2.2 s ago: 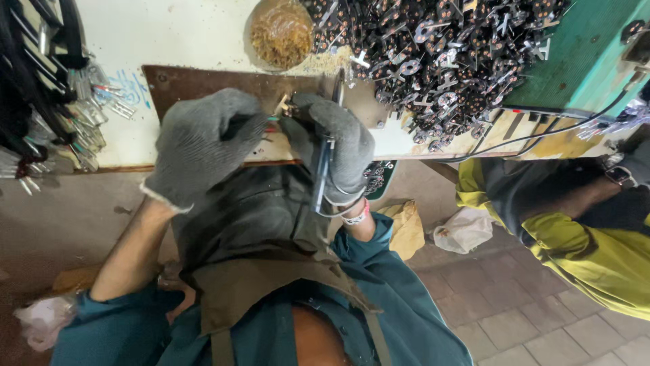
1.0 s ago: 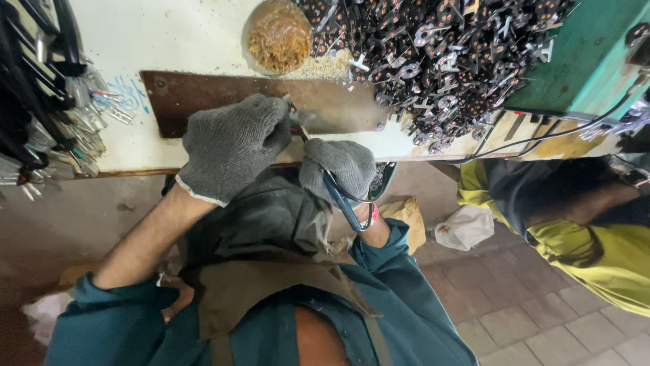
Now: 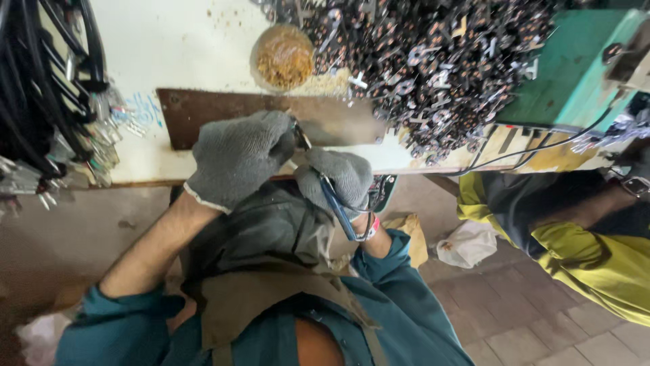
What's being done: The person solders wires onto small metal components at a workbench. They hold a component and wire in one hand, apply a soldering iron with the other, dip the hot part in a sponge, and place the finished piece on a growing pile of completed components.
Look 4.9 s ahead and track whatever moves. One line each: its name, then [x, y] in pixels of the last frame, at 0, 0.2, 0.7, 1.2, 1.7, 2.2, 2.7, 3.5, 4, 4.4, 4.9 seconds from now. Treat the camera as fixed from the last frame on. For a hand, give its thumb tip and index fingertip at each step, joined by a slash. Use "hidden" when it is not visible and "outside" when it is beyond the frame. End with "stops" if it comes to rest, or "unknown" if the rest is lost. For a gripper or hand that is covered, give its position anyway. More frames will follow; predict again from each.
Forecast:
blue-handled soldering iron: [325, 183] [322, 181] [375, 175] [369, 207] [333, 170] [337, 179] [341, 178] [344, 164] [359, 165] [338, 176] [333, 166]
black cable with red, green and white wires: hidden hidden hidden [216, 166] [236, 165] [255, 164] [270, 155] [269, 154] [236, 55] [255, 149] [287, 140]
small round black component with metal tab: [292, 120] [292, 122] [293, 123] [294, 129] [285, 127] [276, 125] [283, 128] [293, 126] [238, 17] [266, 124] [292, 134]
left hand: [290, 140]/[282, 136] [288, 141]/[281, 136] [287, 137]/[284, 131] [287, 142]/[284, 138] [295, 141]/[285, 130] [273, 160]/[261, 138] [279, 157]/[274, 149] [285, 156]/[279, 152] [244, 49]/[238, 53] [266, 155]/[262, 145] [284, 143]/[281, 132]
right hand: [298, 170]/[311, 159] [299, 166]/[308, 156] [369, 152]/[361, 143] [333, 166]/[336, 157] [316, 152]/[316, 141] [294, 166]/[305, 151] [303, 165]/[335, 148] [305, 153]/[340, 131] [325, 148]/[357, 140] [302, 155]/[323, 146] [299, 145]/[318, 138]

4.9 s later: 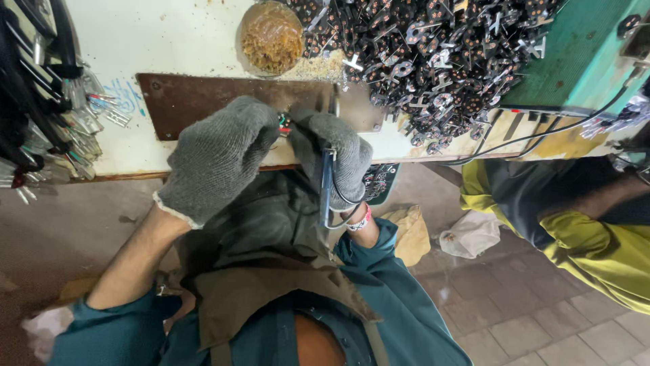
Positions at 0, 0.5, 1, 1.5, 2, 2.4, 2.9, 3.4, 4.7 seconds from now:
blue-handled soldering iron: [329, 156] [324, 159] [339, 163] [331, 182] [329, 193] [328, 191] [329, 181] [328, 181] [353, 158]
left hand: [275, 131]/[272, 119] [279, 135]/[274, 126] [275, 130]/[272, 124] [280, 138]/[274, 128] [287, 148]/[276, 136] [288, 146]/[278, 130] [285, 140]/[276, 126] [281, 142]/[275, 130] [283, 127]/[276, 126]
right hand: [292, 134]/[312, 125] [285, 143]/[292, 114] [298, 144]/[313, 131] [307, 176]/[315, 161] [317, 182]/[313, 169] [310, 178]/[312, 165] [311, 169]/[313, 156] [299, 171]/[307, 155] [323, 124]/[352, 118]

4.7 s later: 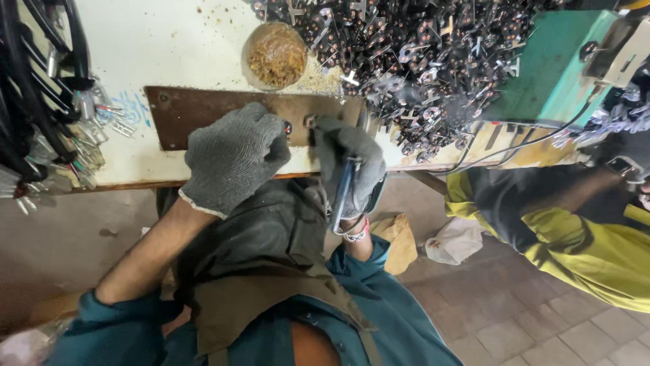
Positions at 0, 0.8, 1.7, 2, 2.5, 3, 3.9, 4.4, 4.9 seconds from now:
blue-handled soldering iron: [349, 168] [337, 154] [355, 208] [316, 186] [361, 170] [354, 162] [355, 204] [337, 174] [341, 179]
black cable with red, green and white wires: [278, 136] [271, 136] hidden hidden [244, 165] hidden hidden hidden hidden
small round black component with metal tab: [286, 127] [277, 128] [286, 137] [287, 139] [289, 145] hidden hidden hidden hidden
black cable with red, green and white wires: hidden hidden hidden hidden hidden hidden [254, 163] [257, 175] [243, 172]
left hand: [281, 138]/[275, 137] [269, 141]/[267, 134] [275, 148]/[272, 140] [287, 164]/[276, 139] [246, 169]/[246, 141] [100, 29]/outside [258, 170]/[252, 164] [267, 179]/[263, 169] [266, 176]/[262, 168]
right hand: [321, 135]/[348, 131] [312, 131]/[323, 119] [317, 185]/[319, 181] [298, 168]/[292, 165] [345, 147]/[355, 136] [337, 148]/[346, 134] [317, 158]/[316, 158] [287, 171]/[326, 146] [291, 176]/[331, 149]

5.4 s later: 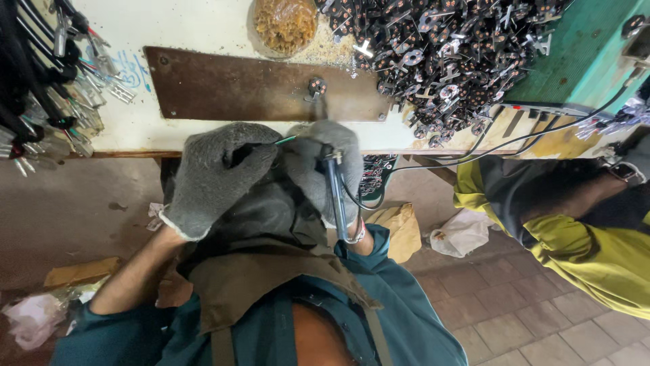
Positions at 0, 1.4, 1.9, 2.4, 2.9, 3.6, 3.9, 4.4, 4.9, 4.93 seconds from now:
blue-handled soldering iron: [331, 165] [349, 139] [354, 159] [339, 168] [322, 174] [333, 167] [322, 175] [323, 161] [360, 159] [366, 172]
black cable with red, green and white wires: [254, 150] [216, 100] [159, 172] [168, 163] stops
small round black component with metal tab: [316, 86] [316, 86] [316, 86] [290, 89] [291, 87] [291, 89] [291, 88] [292, 93] stops
left hand: [269, 152]/[270, 139] [249, 73]/[239, 78] [281, 113]/[274, 107] [283, 117]/[276, 104] [286, 117]/[283, 107] [289, 126]/[285, 109] [289, 132]/[284, 117] [289, 121]/[283, 103] [287, 108]/[286, 97] [288, 108]/[286, 96]
right hand: [283, 166]/[318, 129] [321, 119]/[346, 109] [317, 137]/[329, 122] [325, 160]/[329, 141] [306, 157]/[309, 145] [316, 145]/[319, 152] [308, 161]/[308, 161] [302, 138]/[302, 134] [336, 157]/[337, 147] [335, 157]/[336, 147]

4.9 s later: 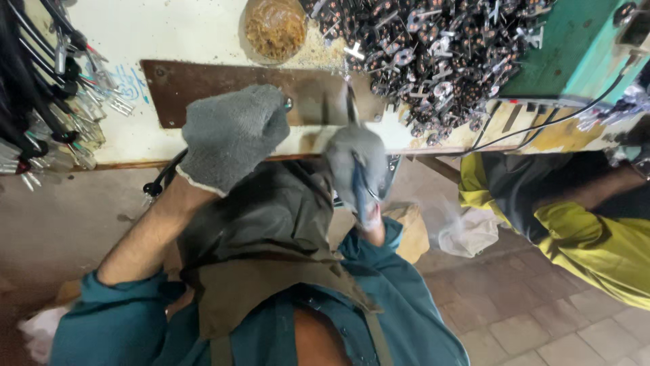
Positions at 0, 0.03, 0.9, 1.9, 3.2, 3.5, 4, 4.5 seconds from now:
blue-handled soldering iron: [357, 161] [364, 174] [321, 164] [341, 154] [331, 151] [329, 155] [324, 157] [322, 148]
black cable with red, green and white wires: [171, 169] [170, 169] [254, 131] [265, 140] hidden [211, 115] [159, 172] [284, 141]
small round black component with metal tab: [287, 103] [286, 102] [272, 111] [266, 114] hidden [221, 68] [255, 86] [284, 101]
left hand: [283, 113]/[281, 103] [283, 113]/[281, 102] [260, 120]/[257, 113] [277, 145]/[277, 143] [240, 14]/[231, 21] [237, 110]/[232, 105] [271, 143]/[275, 125] [286, 144]/[279, 131]
right hand: [333, 160]/[334, 149] [333, 160]/[333, 150] [287, 148]/[290, 132] [297, 143]/[332, 126] [306, 123]/[314, 118] [304, 125]/[314, 125] [296, 129]/[303, 122] [283, 145]/[301, 114]

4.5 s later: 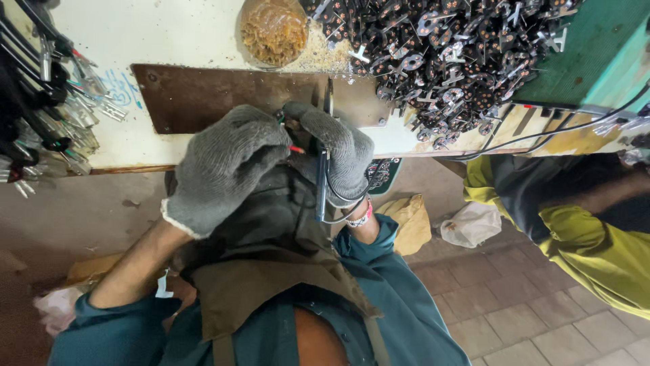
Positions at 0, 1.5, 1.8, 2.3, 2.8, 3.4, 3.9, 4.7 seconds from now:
blue-handled soldering iron: [324, 153] [325, 185] [326, 179] [316, 188] [369, 164] [366, 110] [346, 145] [316, 166]
black cable with red, green and white wires: [284, 146] [167, 173] stops
small round black component with metal tab: [281, 118] [286, 115] [286, 114] [287, 118] [286, 113] [289, 118] [289, 115] [293, 126]
left hand: [286, 149]/[280, 136] [281, 131]/[278, 121] [280, 129]/[273, 124] [283, 141]/[279, 126] [279, 118]/[273, 121] [280, 132]/[281, 121] [285, 134]/[283, 120] [280, 133]/[272, 125]
right hand: [284, 148]/[303, 118] [302, 174]/[306, 167] [304, 169]/[308, 153] [313, 178]/[302, 163] [326, 150]/[337, 147] [332, 71]/[347, 65] [318, 120]/[334, 109] [307, 151]/[302, 151]

